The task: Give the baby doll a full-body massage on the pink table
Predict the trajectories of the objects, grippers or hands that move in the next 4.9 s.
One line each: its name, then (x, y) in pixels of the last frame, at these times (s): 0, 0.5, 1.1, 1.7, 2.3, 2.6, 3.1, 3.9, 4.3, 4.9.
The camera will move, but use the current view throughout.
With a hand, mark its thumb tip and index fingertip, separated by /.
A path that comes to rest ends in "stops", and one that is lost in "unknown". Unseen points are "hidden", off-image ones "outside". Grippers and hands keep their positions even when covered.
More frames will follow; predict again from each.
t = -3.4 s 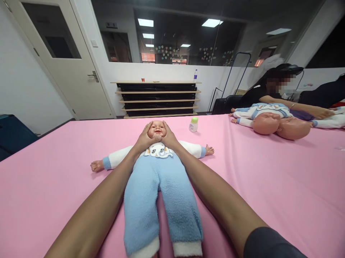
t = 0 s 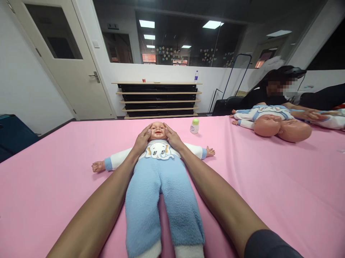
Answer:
left hand: (151, 130)/(152, 124) (156, 134)/(152, 124) (158, 137)/(152, 124) (151, 130)/(151, 124) (152, 131)/(152, 124) (156, 134)/(151, 124) (153, 131)/(152, 124) (156, 136)/(151, 124) (151, 130)/(151, 124) (154, 133)/(152, 124)
right hand: (166, 128)/(164, 122) (161, 134)/(165, 123) (160, 136)/(165, 123) (165, 129)/(164, 123) (165, 130)/(164, 123) (162, 133)/(164, 123) (165, 129)/(165, 123) (161, 135)/(166, 123) (167, 128)/(165, 123) (164, 130)/(165, 123)

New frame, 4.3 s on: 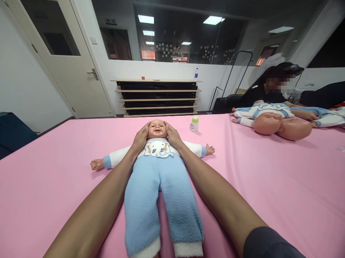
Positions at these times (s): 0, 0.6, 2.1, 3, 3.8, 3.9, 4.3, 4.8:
left hand: (150, 128)/(151, 122) (154, 131)/(151, 122) (155, 133)/(150, 122) (153, 132)/(150, 122) (153, 131)/(150, 123) (151, 130)/(150, 123) (156, 135)/(150, 122) (150, 128)/(150, 123)
right hand: (166, 125)/(164, 121) (164, 128)/(165, 121) (162, 132)/(166, 121) (164, 129)/(165, 122) (164, 130)/(165, 122) (165, 128)/(165, 122) (160, 134)/(165, 121) (166, 127)/(165, 121)

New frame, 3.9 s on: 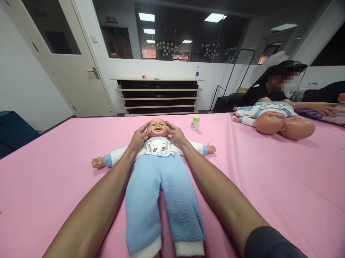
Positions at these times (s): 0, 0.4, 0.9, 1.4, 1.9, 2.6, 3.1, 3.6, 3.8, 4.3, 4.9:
left hand: (152, 129)/(150, 122) (156, 134)/(150, 121) (150, 127)/(150, 122) (153, 130)/(150, 121) (157, 133)/(150, 121) (156, 133)/(150, 121) (151, 127)/(150, 121) (155, 131)/(150, 121) (152, 128)/(150, 121) (148, 128)/(149, 124) (158, 149)/(159, 138)
right hand: (166, 127)/(166, 121) (161, 133)/(166, 120) (166, 126)/(166, 120) (164, 128)/(166, 120) (161, 132)/(166, 120) (161, 133)/(166, 120) (166, 126)/(166, 121) (163, 129)/(166, 121) (165, 127)/(166, 121) (168, 126)/(167, 122) (169, 143)/(166, 137)

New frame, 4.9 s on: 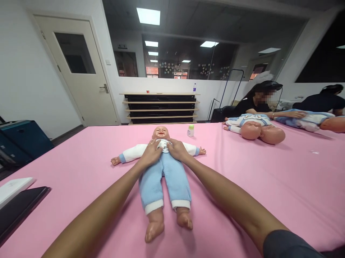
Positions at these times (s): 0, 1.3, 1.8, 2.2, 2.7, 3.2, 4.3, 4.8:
left hand: (161, 147)/(162, 140) (183, 121)/(187, 125) unknown
right hand: (170, 143)/(167, 139) (192, 131)/(190, 122) (179, 126)/(181, 118) (154, 150)/(160, 128) (169, 143)/(168, 136) (157, 159)/(153, 149) (169, 147)/(168, 149) (167, 147)/(166, 149)

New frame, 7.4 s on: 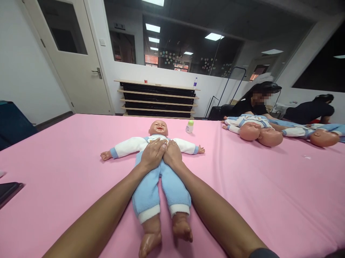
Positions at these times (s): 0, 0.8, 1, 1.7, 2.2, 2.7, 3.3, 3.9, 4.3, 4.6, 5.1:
left hand: (164, 146)/(168, 141) (150, 146)/(154, 137) (146, 144)/(149, 135) (156, 143)/(158, 138) (165, 149)/(172, 146) (150, 144)/(154, 139) (155, 143)/(159, 140) (165, 149)/(170, 146) (161, 145)/(163, 139) (148, 143)/(151, 138) (155, 143)/(157, 139)
right hand: (165, 145)/(164, 141) (168, 143)/(166, 141) (157, 151)/(152, 149) (165, 144)/(165, 140) (173, 142)/(172, 135) (167, 144)/(165, 136) (156, 147)/(152, 141) (171, 144)/(169, 137) (166, 146)/(163, 138) (160, 149)/(155, 143) (158, 146)/(158, 139)

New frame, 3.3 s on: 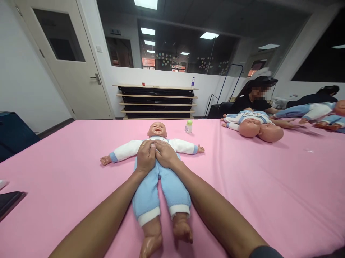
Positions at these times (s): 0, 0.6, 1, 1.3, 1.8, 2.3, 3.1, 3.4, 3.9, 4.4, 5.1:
left hand: (153, 145)/(157, 142) (163, 150)/(169, 148) (160, 147)/(162, 140) (147, 146)/(150, 140) (154, 145)/(156, 141) (162, 151)/(169, 148) (145, 146)/(147, 139) (154, 147)/(157, 143) (156, 155)/(160, 145) (149, 152)/(146, 142) (166, 163)/(169, 146)
right hand: (155, 149)/(151, 144) (169, 145)/(167, 139) (164, 147)/(161, 140) (158, 151)/(153, 146) (157, 148)/(156, 141) (170, 144)/(169, 140) (155, 154)/(149, 151) (156, 151)/(153, 142) (162, 147)/(164, 140) (161, 151)/(158, 146) (156, 154)/(156, 142)

